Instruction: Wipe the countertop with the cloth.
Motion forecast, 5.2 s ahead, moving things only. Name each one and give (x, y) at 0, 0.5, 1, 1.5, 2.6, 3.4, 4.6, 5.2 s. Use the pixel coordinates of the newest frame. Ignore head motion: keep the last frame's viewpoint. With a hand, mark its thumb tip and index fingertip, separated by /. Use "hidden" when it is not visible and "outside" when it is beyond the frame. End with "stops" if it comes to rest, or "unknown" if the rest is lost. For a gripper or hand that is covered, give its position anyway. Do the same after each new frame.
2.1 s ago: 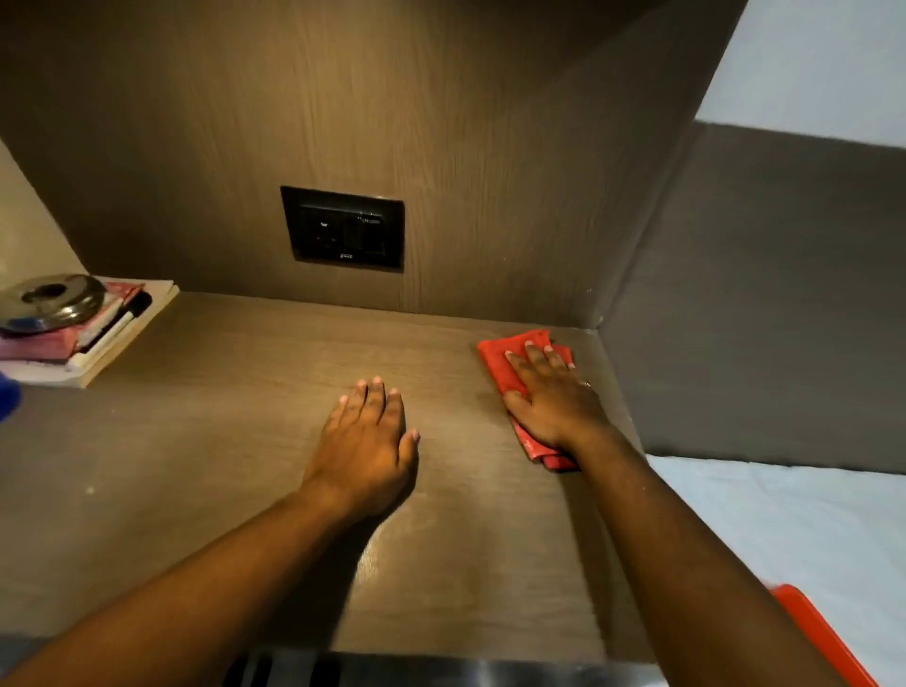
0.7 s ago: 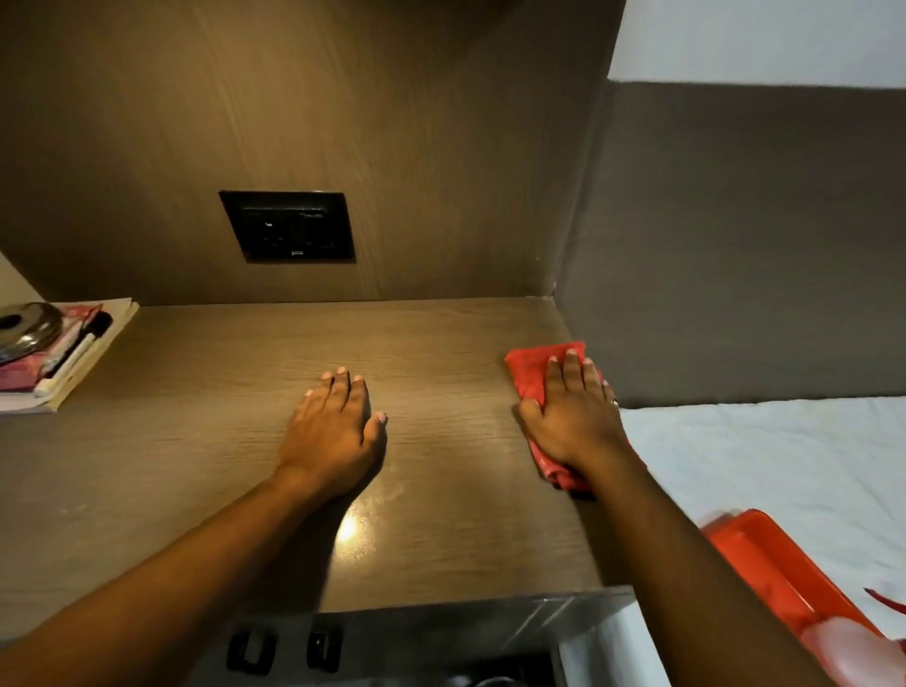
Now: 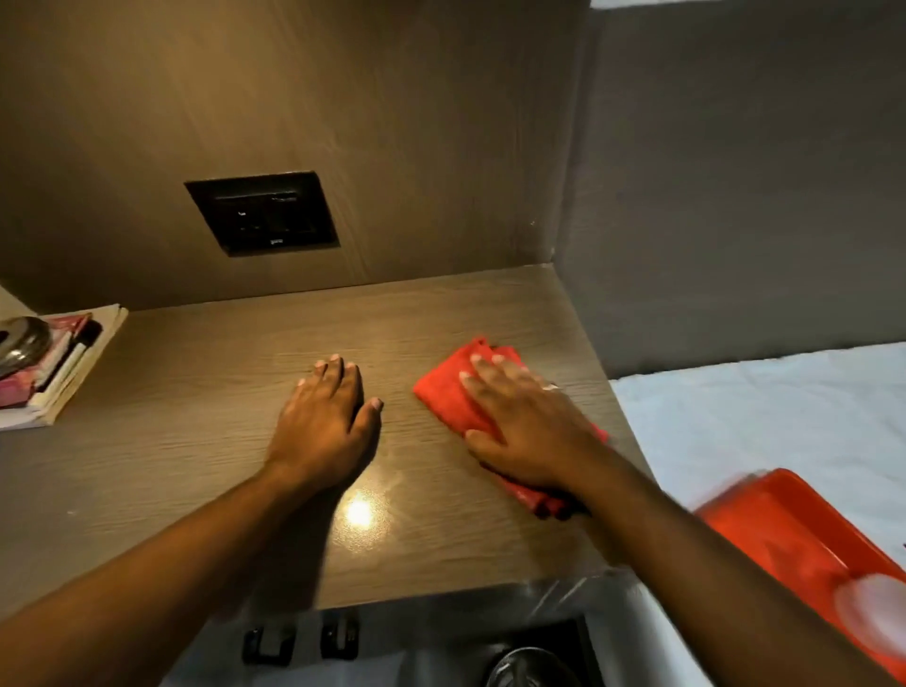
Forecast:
red cloth: (488, 415) (393, 471) (333, 480) (344, 475) outside (71, 500) (159, 443) (166, 330)
left hand: (376, 396)/(350, 357) (280, 408)/(263, 376) (239, 447)/(232, 406) (396, 459)/(354, 401) outside (110, 456)/(103, 412) (82, 440)/(87, 402) (56, 471)/(64, 426)
right hand: (468, 431)/(467, 370) (343, 489)/(374, 415) (297, 437)/(326, 401) (465, 445)/(483, 411) (279, 445)/(317, 401) (283, 442)/(322, 398) (173, 412)/(207, 371) (123, 346)/(142, 311)

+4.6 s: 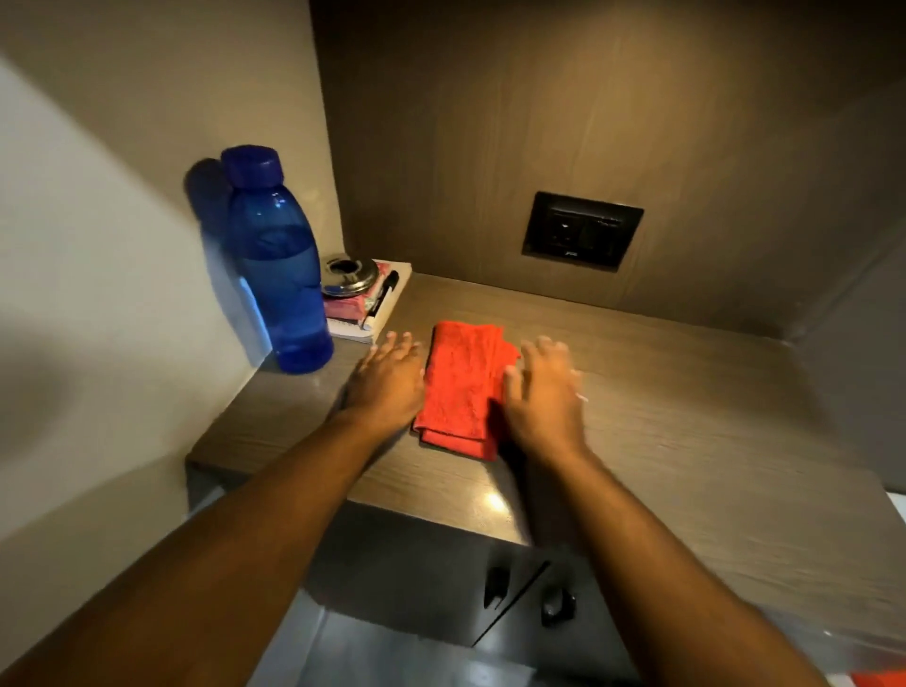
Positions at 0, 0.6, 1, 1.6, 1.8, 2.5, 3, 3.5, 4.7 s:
red cloth: (464, 388) (443, 296) (589, 327) (539, 449) (629, 496) (793, 512) (801, 521) outside outside
left hand: (421, 366)/(417, 337) (397, 384)/(393, 350) (412, 379)/(404, 346) (477, 385)/(455, 355) (480, 386)/(459, 355) (768, 470)/(736, 467) (812, 498)/(808, 490) outside outside
right hand: (510, 369)/(526, 345) (415, 299)/(426, 275) (561, 329)/(579, 306) (493, 453)/(517, 408) (605, 504)/(613, 448) (826, 503)/(855, 540) (859, 538)/(882, 525) outside outside

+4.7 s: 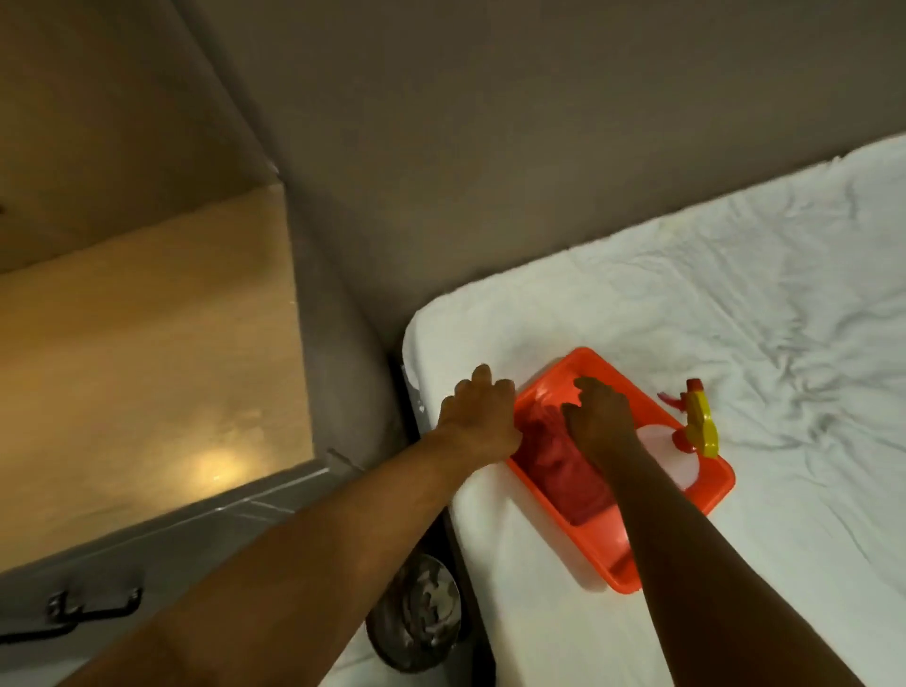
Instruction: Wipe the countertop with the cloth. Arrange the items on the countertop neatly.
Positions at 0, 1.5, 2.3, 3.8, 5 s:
round steel ashtray: outside outside outside outside (161, 303)
left hand: (513, 432)/(503, 395) outside outside outside (68, 325)/(80, 316)
right hand: (567, 409)/(581, 385) outside outside outside (156, 305)/(165, 293)

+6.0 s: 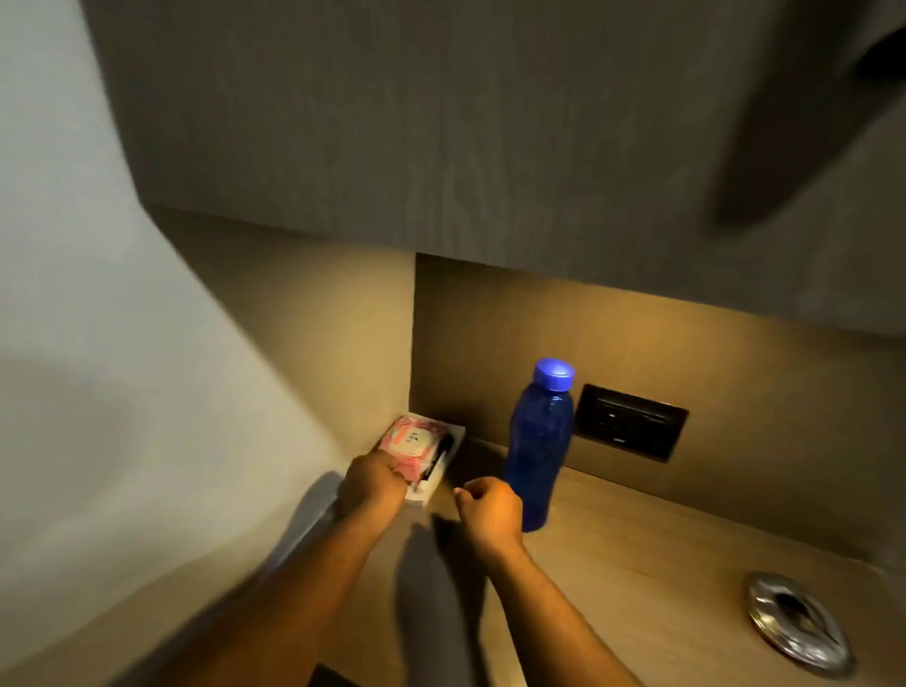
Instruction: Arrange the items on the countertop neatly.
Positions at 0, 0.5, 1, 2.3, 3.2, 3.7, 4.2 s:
pink wet wipes pack: (409, 446) (412, 445) (410, 458) (635, 581) (644, 568) (626, 560) (626, 560)
black marker pen: (435, 459) (438, 454) (450, 491) outside outside outside outside
white paperback book: (422, 465) (422, 465) (422, 465) (422, 465) (422, 465) (415, 454) (410, 449)
left hand: (398, 462)/(393, 466) (414, 479)/(400, 457) (379, 476)/(383, 461) (650, 623)/(627, 558) (631, 601)/(619, 539) (367, 478)/(365, 466) (369, 477)/(370, 472)
right hand: (459, 488)/(458, 487) (413, 480)/(428, 482) (431, 508)/(441, 516) outside (752, 671)/(750, 670) (420, 493)/(420, 507) (408, 482)/(406, 483)

